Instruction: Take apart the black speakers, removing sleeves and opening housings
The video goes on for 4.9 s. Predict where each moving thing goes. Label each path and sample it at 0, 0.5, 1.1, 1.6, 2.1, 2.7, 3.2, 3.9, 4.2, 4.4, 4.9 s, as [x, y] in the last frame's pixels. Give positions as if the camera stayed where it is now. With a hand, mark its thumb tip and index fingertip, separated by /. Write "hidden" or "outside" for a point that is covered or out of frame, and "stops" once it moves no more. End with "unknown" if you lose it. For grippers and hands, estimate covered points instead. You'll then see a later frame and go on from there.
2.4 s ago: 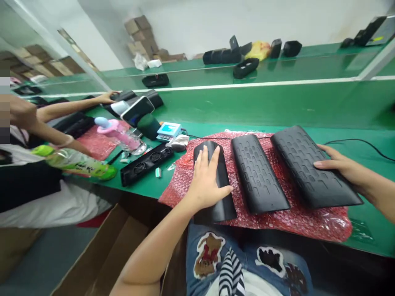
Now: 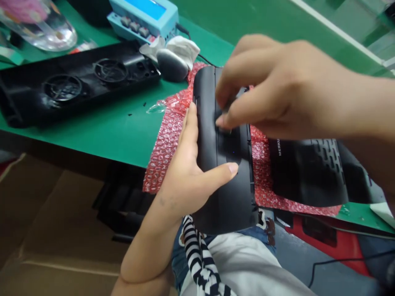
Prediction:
black speaker with patterned sleeve: [225, 152] [223, 151] [223, 148] [220, 153] [224, 163] [227, 169] [225, 192] [227, 159] stops
small eraser in green sleeve: [225, 123] [223, 147] [227, 116] [223, 139] [149, 101] [145, 102] stops
red and black marker: [83, 47] [83, 47] [83, 47] [83, 47] [83, 47] [83, 47] [116, 57] [254, 99] [249, 118] [247, 122] [239, 113]
left hand: [241, 162]/[200, 95] [238, 160]/[191, 90] [237, 161]/[196, 95] [242, 163]/[203, 92] [233, 164]/[237, 129] [234, 169]/[204, 112] [236, 166]/[195, 100] [233, 161]/[201, 107] stops
right hand: [222, 131]/[229, 131] [228, 131]/[227, 137] [218, 126]/[229, 126] [232, 127]/[235, 139] [153, 89]/[143, 88] [116, 31]/[105, 36] unknown

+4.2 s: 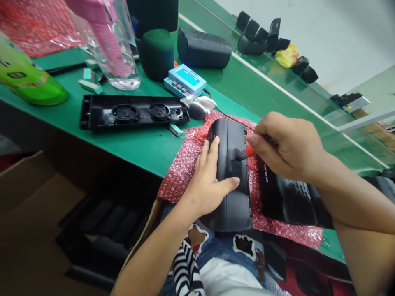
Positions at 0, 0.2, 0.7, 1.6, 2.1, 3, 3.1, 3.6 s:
red and black marker: [250, 151] [249, 153] [245, 149] [182, 138] stops
white wiping cloth: [199, 106] [199, 106] [199, 106] [196, 108] [202, 109] [241, 157] [241, 149] [233, 168]
right hand: [252, 133]/[261, 145] [252, 134]/[260, 148] [246, 130]/[251, 142] [209, 116]/[197, 107] [207, 106]/[204, 100] [239, 168]/[239, 159] [232, 157]/[243, 156] [232, 160]/[244, 163]

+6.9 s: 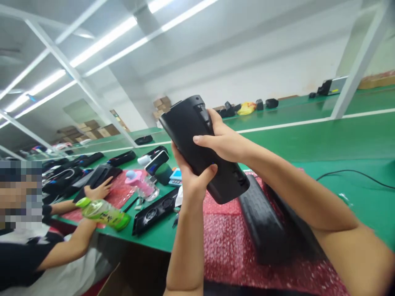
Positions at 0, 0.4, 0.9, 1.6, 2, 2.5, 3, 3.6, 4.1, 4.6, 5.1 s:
black speaker with patterned sleeve: [204, 150] [218, 143] [204, 138] [205, 139] [206, 138] [207, 139] [207, 138] [207, 137] [206, 137] stops
left hand: [217, 162]/[172, 140] [227, 152]/[187, 132] unknown
right hand: [195, 145]/[199, 110] [203, 131]/[208, 103] [204, 113]/[202, 107] [205, 111]/[200, 116] [206, 111]/[201, 117] [206, 112]/[204, 119] [206, 111]/[205, 119] [207, 111]/[205, 120] [205, 111]/[203, 119] [205, 111]/[202, 119] [190, 132]/[198, 112]

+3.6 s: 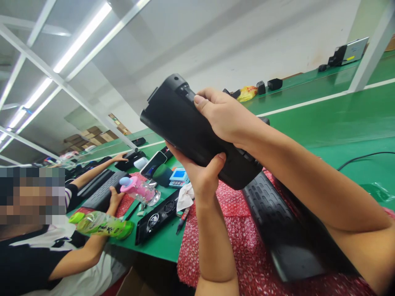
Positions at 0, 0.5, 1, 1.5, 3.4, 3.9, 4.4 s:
black speaker with patterned sleeve: [198, 132] [197, 131] [195, 132] [193, 129] [236, 135] [251, 136] [251, 136]
black speaker with patterned sleeve: [281, 229] [281, 229] [281, 229] [281, 229] [281, 229] [274, 218] [241, 199]
left hand: [222, 153]/[166, 135] [222, 154]/[163, 133] [221, 155]/[162, 134] [231, 146]/[159, 136] [236, 154]/[234, 154] [253, 201]/[261, 206] [216, 180]/[235, 181]
right hand: [191, 94]/[191, 107] [188, 93]/[188, 107] [188, 94]/[186, 107] [165, 127]/[179, 97] [238, 134]/[241, 136] [265, 211]/[264, 194] [239, 178]/[235, 167]

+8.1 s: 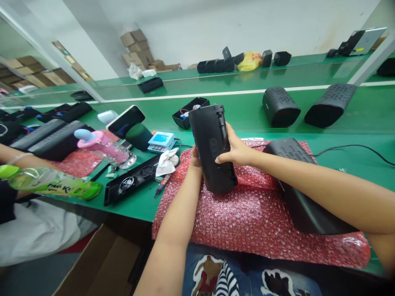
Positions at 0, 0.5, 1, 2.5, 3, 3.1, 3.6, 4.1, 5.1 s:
black speaker with patterned sleeve: [213, 149] [213, 149] [215, 148] hidden hidden [258, 90] [249, 93] [257, 111] [265, 102]
open black speaker housing with drivers: [187, 113] [187, 113] [187, 113] [187, 113] [187, 113] [187, 113] [187, 113] [187, 113] [210, 164]

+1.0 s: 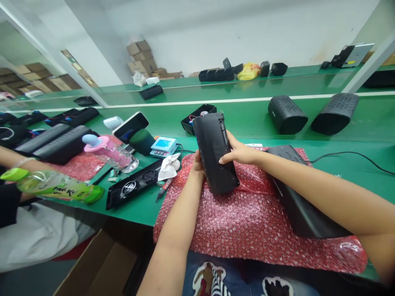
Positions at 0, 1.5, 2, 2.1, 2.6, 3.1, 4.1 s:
black speaker with patterned sleeve: [216, 154] hidden hidden [256, 101] [248, 102] [256, 119] [263, 112]
open black speaker housing with drivers: [195, 119] [195, 119] [195, 119] [195, 119] [195, 119] [195, 119] [212, 170]
left hand: [201, 145]/[212, 144] [215, 146]/[214, 147] [221, 155]/[222, 156] [221, 156]/[222, 156] [222, 157]/[223, 158] [222, 157]/[224, 158] [199, 145]/[201, 142]

